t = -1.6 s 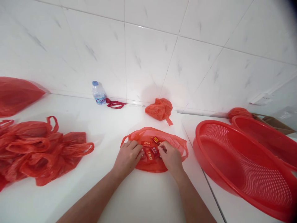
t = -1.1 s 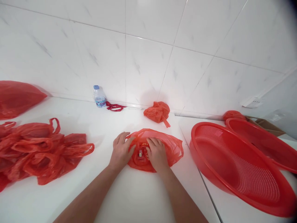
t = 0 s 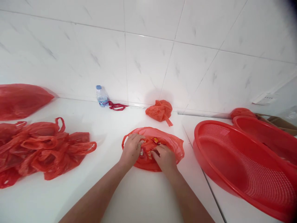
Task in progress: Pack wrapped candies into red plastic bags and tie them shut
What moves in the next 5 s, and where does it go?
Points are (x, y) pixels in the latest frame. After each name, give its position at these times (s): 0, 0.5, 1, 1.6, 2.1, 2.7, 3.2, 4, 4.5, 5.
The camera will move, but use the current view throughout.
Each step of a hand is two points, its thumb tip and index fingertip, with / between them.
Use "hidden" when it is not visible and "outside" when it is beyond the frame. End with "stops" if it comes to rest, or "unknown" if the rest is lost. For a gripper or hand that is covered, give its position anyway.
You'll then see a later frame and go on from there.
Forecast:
red and gold wrapped candies: (149, 147) (150, 138) (152, 135) (152, 138) stops
left hand: (141, 139)/(145, 140) (147, 137)/(147, 137) (149, 132)/(149, 132) (149, 137)/(148, 134) (149, 136)/(146, 132) (149, 137)/(148, 139) (149, 138)/(148, 140) (149, 138)/(147, 135) (150, 140)/(150, 135) (153, 141)/(150, 137)
right hand: (154, 149)/(154, 152) (153, 148)/(155, 149) (155, 135)/(154, 134) (157, 137)/(156, 137) (156, 139)/(157, 140) (156, 139)/(157, 140) (156, 140)/(156, 140) (154, 140)/(153, 140) (153, 141)/(155, 138) (157, 139)/(157, 142)

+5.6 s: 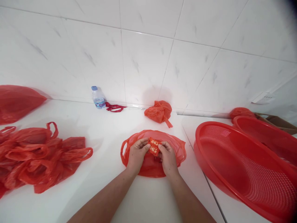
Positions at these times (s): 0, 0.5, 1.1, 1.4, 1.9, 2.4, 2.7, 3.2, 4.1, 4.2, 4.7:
left hand: (151, 144)/(150, 139) (149, 144)/(150, 141) (150, 144)/(151, 143) (150, 144)/(151, 144) (152, 145)/(152, 146) (150, 145)/(150, 148) (151, 145)/(152, 146) (151, 145)/(150, 146) (149, 143)/(150, 145) (149, 142)/(151, 145) (152, 147)/(154, 144)
right hand: (159, 144)/(159, 148) (153, 147)/(153, 143) (152, 149)/(152, 144) (153, 148)/(153, 151) (153, 147)/(152, 147) (150, 149)/(152, 151) (151, 148)/(152, 151) (149, 150)/(151, 147) (152, 149)/(152, 143) (153, 148)/(153, 143) (154, 148)/(154, 148)

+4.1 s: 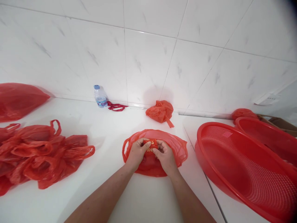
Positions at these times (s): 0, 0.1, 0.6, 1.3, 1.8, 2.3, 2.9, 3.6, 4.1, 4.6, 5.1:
left hand: (151, 142)/(152, 144) (151, 142)/(153, 144) (154, 147)/(155, 144) (153, 149)/(154, 143) (155, 148)/(153, 139) (156, 149)/(157, 148) (156, 149)/(155, 144) (155, 150)/(154, 144) (153, 147)/(152, 141) (155, 150)/(153, 142) (156, 148)/(155, 143)
right hand: (154, 148)/(153, 143) (154, 147)/(154, 142) (156, 147)/(155, 147) (159, 143)/(158, 145) (160, 143)/(159, 146) (157, 145)/(158, 145) (161, 143)/(161, 142) (160, 143)/(159, 143) (160, 143)/(158, 142) (159, 144)/(157, 141) (161, 142)/(158, 142)

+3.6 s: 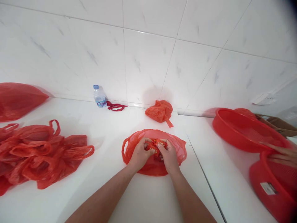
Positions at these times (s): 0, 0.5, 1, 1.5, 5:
left hand: (154, 150)/(153, 143) (153, 147)/(152, 141) (155, 150)/(153, 141) (156, 147)/(154, 143) (144, 137)/(145, 134)

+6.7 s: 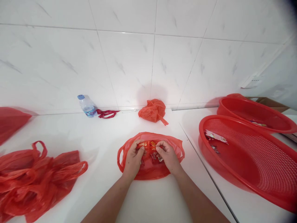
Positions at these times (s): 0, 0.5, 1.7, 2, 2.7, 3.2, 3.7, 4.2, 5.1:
left hand: (144, 146)/(143, 141) (146, 147)/(144, 149) (144, 147)/(144, 148) (146, 149)/(145, 147) (145, 148)/(145, 153) (145, 149)/(144, 148) (147, 150)/(144, 152) (145, 149)/(144, 145) (146, 150)/(145, 142)
right hand: (157, 146)/(157, 148) (157, 147)/(154, 145) (154, 151)/(153, 144) (154, 152)/(152, 147) (154, 151)/(153, 144) (155, 151)/(153, 145) (156, 149)/(155, 143) (156, 149)/(154, 146) (161, 145)/(160, 142)

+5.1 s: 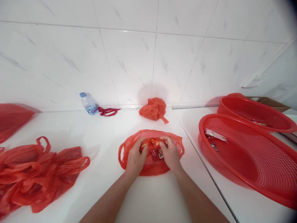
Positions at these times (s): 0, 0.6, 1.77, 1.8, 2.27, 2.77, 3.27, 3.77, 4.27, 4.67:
red plastic bag: (151, 153) (151, 153) (152, 145) (152, 144) (150, 144) (147, 143) (149, 140) (147, 147) (144, 151) (147, 150)
left hand: (146, 146)/(146, 140) (147, 147)/(149, 142) (110, 114)/(111, 115) (108, 110)/(110, 110) (106, 149)/(98, 123) (136, 146)/(138, 134) (133, 140)/(131, 136) (133, 136)/(134, 135) (136, 138)/(135, 138) (146, 144)/(141, 132)
right hand: (161, 142)/(161, 140) (156, 145)/(154, 140) (196, 119)/(194, 122) (199, 116)/(196, 118) (190, 147)/(188, 124) (156, 142)/(153, 134) (161, 128)/(158, 126) (156, 130)/(155, 132) (149, 134)/(144, 133) (149, 132)/(151, 137)

